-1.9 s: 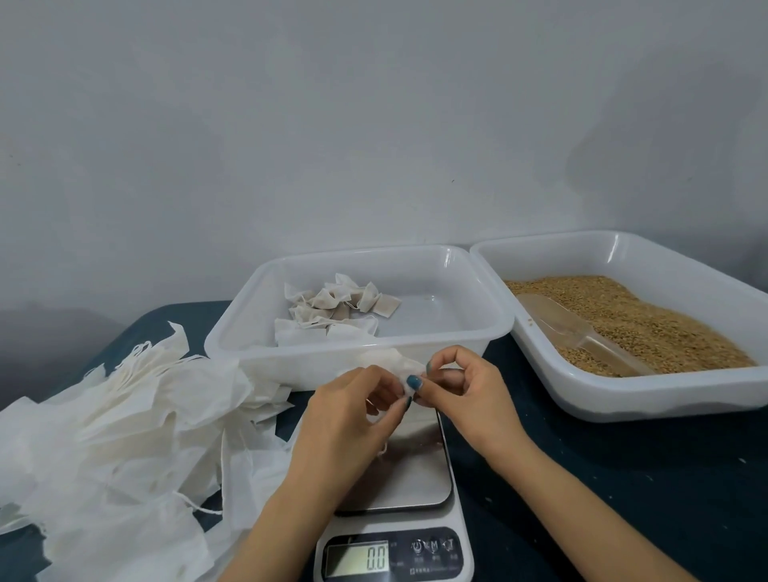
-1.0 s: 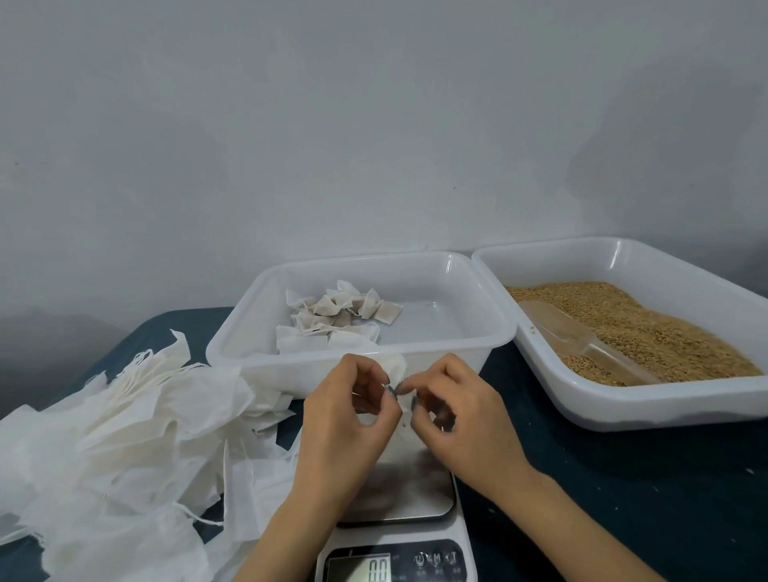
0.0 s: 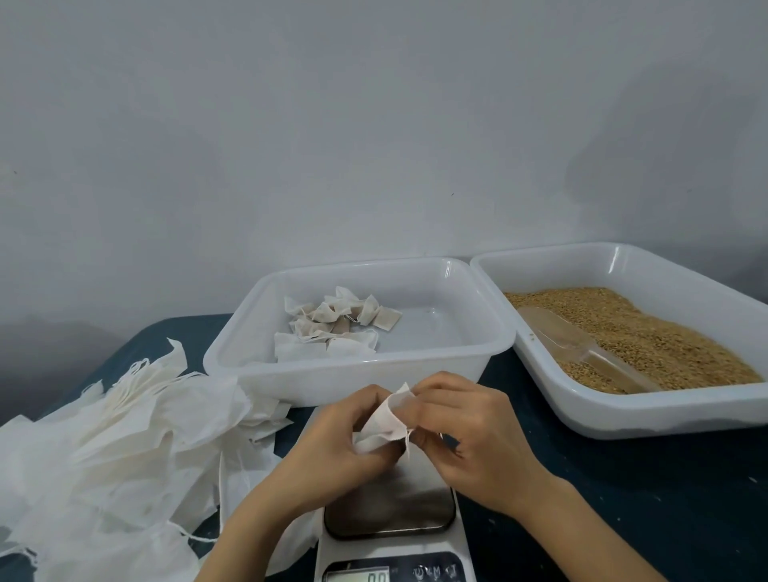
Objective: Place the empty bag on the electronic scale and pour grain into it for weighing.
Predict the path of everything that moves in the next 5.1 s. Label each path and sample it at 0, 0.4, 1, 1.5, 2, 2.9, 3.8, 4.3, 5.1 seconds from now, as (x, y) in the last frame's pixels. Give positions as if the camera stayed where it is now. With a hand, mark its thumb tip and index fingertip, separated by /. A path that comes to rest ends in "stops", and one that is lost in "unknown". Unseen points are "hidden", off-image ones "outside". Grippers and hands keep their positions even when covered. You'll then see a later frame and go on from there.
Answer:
clear plastic scoop: (581, 346) (581, 346) (570, 339) (576, 332) (576, 326) (463, 322) (452, 346) (450, 342) (455, 339)
white drawstring filter bag: (384, 424) (381, 403) (385, 406) (385, 407) (381, 402) (365, 396) (372, 411) stops
left hand: (398, 445)/(408, 424) (392, 424)/(389, 411) (396, 431)/(397, 410) (395, 431)/(398, 410) (397, 424)/(391, 402) (383, 410)/(384, 397) (400, 427)/(382, 402) (404, 428)/(388, 397) (398, 422)/(386, 403)
right hand: (406, 418)/(392, 410) (466, 323)/(452, 324) (583, 345)/(600, 355) (607, 350)/(558, 306) (582, 330)/(585, 349) (502, 306)/(477, 303) (481, 316)/(450, 310) (474, 309)/(441, 296) (493, 307)/(461, 299)

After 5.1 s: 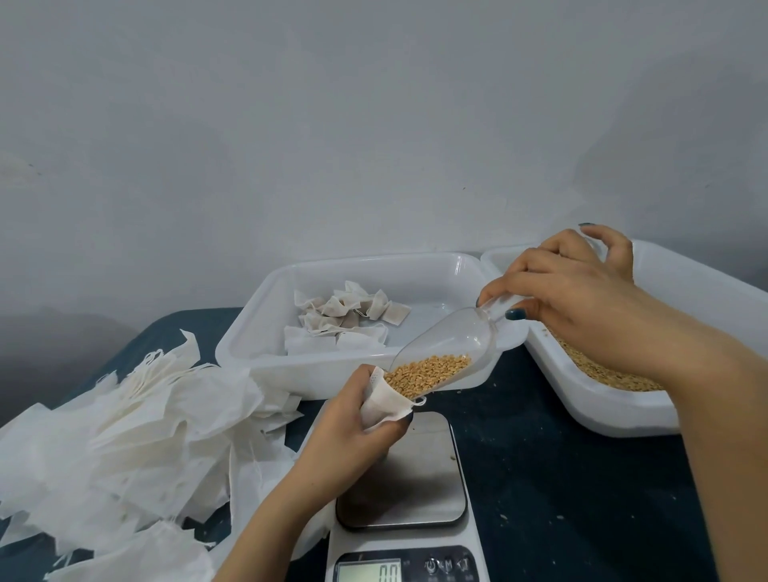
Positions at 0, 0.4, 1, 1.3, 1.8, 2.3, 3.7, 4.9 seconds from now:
clear plastic scoop: (470, 332) (462, 350) (581, 295) (602, 341) (607, 346) stops
white drawstring filter bag: (382, 402) (369, 392) (350, 415) (362, 400) (386, 424) (393, 448) (396, 449) hidden
left hand: (410, 416)/(398, 396) (395, 408)/(396, 383) (371, 359)/(370, 388) (361, 345)/(396, 361) (395, 368)/(408, 377) (373, 369)/(390, 376) (392, 394)/(380, 413) (309, 423)/(324, 419)
right hand: (508, 301)/(475, 293) (506, 335)/(481, 326) (628, 306)/(604, 290) (639, 347)/(642, 347) (370, 435)/(361, 349) (403, 393)/(391, 384) (431, 373)/(409, 382) (431, 376)/(413, 378)

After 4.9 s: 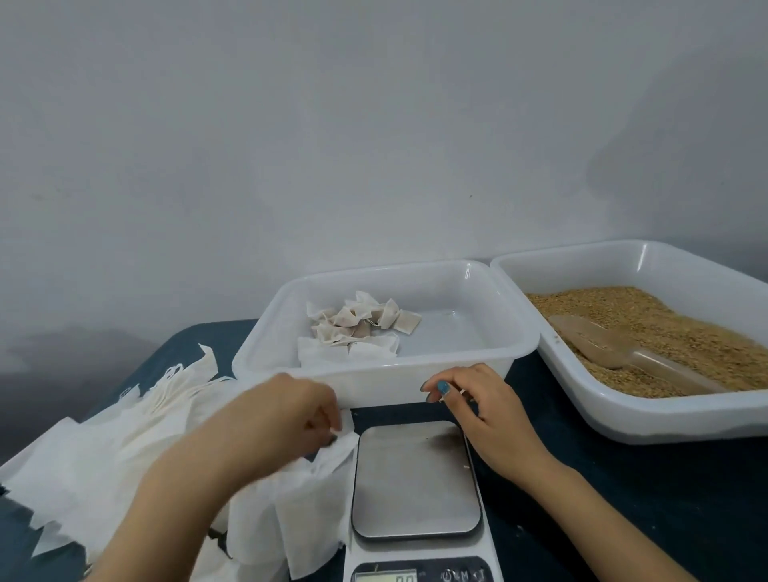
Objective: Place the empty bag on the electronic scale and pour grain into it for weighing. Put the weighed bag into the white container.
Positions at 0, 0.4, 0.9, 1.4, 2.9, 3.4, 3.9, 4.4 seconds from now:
white drawstring filter bag: hidden (341, 441) (345, 425) (405, 391) (415, 415) (385, 397) (389, 383) (389, 390)
left hand: (323, 434)/(338, 430) (340, 460)/(326, 452) (345, 414)/(334, 420) (390, 394)/(379, 384) (397, 416)/(394, 418) (349, 382)/(340, 399) (342, 414)/(367, 421) (403, 431)/(404, 378)
right hand: (442, 385)/(424, 388) (443, 387)/(423, 390) (435, 395)/(419, 396) (421, 399)/(412, 373) (414, 396)/(406, 393) (411, 411)/(409, 406) (411, 417)/(406, 406) (414, 407)/(425, 405)

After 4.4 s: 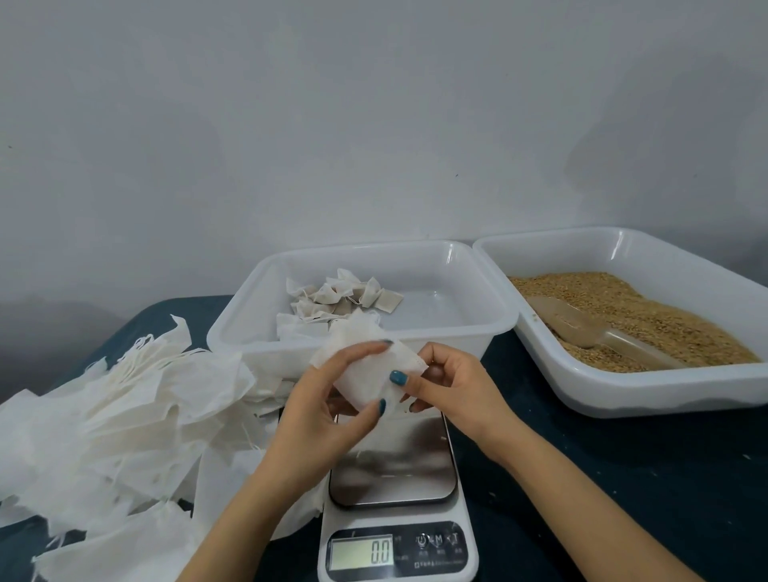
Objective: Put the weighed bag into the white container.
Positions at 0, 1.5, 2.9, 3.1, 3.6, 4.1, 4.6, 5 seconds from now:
white drawstring filter bag: (370, 362) (369, 373) (376, 408) (370, 402) (370, 412) (367, 417) (354, 398) (359, 390)
left hand: (383, 403)/(386, 350) (384, 391)/(376, 386) (401, 432)/(385, 349) (388, 422)/(379, 344) (387, 429)/(384, 379) (383, 440)/(394, 394) (383, 414)/(358, 404) (394, 393)/(363, 394)
right hand: (394, 379)/(406, 378) (389, 374)/(420, 380) (372, 399)/(379, 396) (367, 406)/(373, 402) (351, 451)/(359, 424) (351, 454)/(394, 445) (371, 401)/(372, 400) (518, 301)/(513, 290)

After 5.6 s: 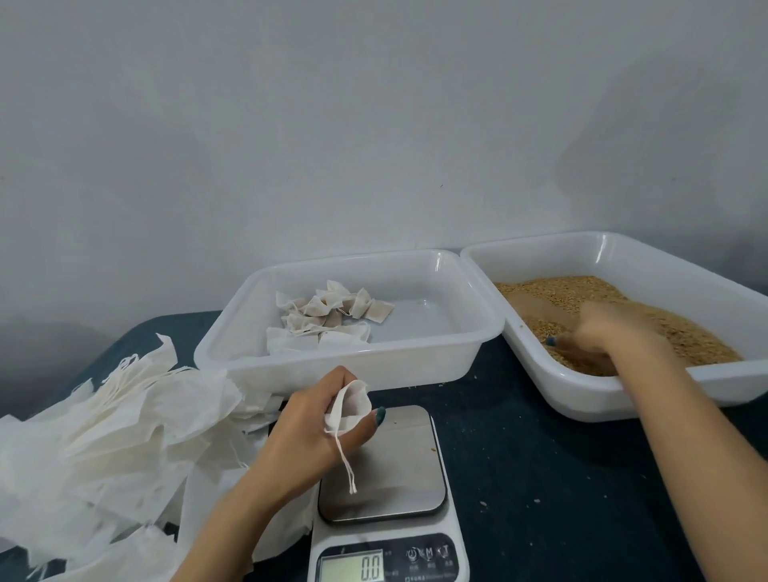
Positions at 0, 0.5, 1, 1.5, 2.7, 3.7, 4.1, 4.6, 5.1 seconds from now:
clear plastic scoop: (564, 322) (559, 323) (558, 306) (454, 322) (408, 340) (399, 334) (414, 347) (531, 286) (558, 329)
white drawstring filter bag: (348, 409) (350, 410) (350, 398) (347, 396) (356, 406) (343, 405) (336, 400) (349, 398) (372, 444)
left hand: (380, 412)/(358, 409) (384, 414)/(361, 408) (380, 403)/(360, 399) (372, 404)/(352, 402) (387, 413)/(367, 396) (368, 411)/(361, 401) (357, 395)/(350, 406) (361, 338)/(372, 373) (374, 378)/(379, 397)
right hand: (546, 338)/(586, 339) (566, 331)/(579, 333) (574, 308)/(572, 324) (455, 301)/(436, 313) (418, 312)/(439, 319) (417, 296)/(449, 296) (425, 324)/(418, 343) (546, 276)/(530, 293) (570, 316)/(582, 322)

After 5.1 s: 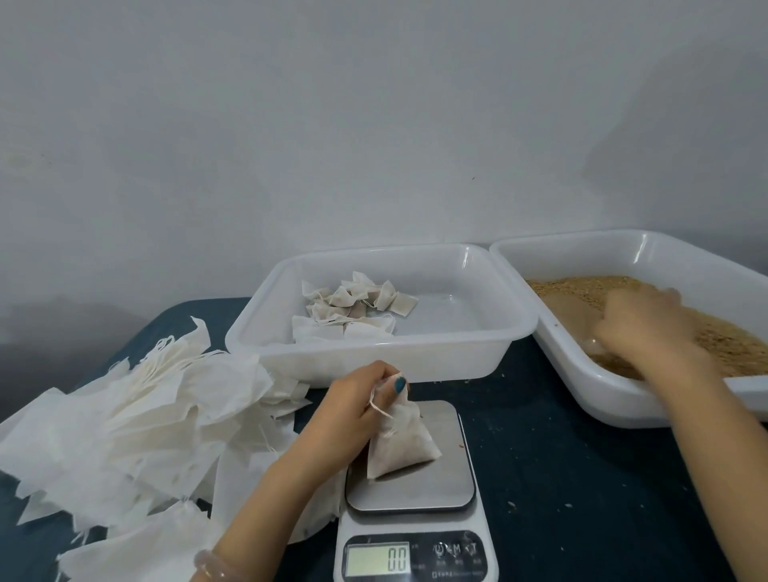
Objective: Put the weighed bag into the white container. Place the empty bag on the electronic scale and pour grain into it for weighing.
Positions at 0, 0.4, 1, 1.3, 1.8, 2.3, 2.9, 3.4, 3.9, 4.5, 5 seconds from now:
white drawstring filter bag: (400, 437) (396, 433) (396, 433) (398, 430) (322, 300) (304, 328) hidden hidden hidden hidden hidden
white drawstring filter bag: hidden hidden hidden hidden (312, 492) (312, 492) (312, 492) (324, 460) (332, 402) (421, 393) (420, 377)
left hand: (404, 372)/(407, 391) (385, 383)/(386, 370) (379, 381)/(382, 373) (401, 401)/(400, 380) (318, 276)/(326, 248) (280, 339)/(290, 347) (289, 509)/(307, 450) (310, 425)/(316, 409) (314, 356)/(295, 361) (394, 369)/(394, 376) (389, 377)/(385, 390)
right hand: (608, 317)/(621, 325) (406, 379)/(424, 402) (437, 373)/(462, 404) (436, 374)/(460, 405) (437, 375)/(458, 404) (432, 380)/(455, 410) (431, 384)/(454, 410) (431, 384)/(454, 412) (429, 386)/(451, 414) (445, 366)/(445, 393) (435, 370)/(431, 368)

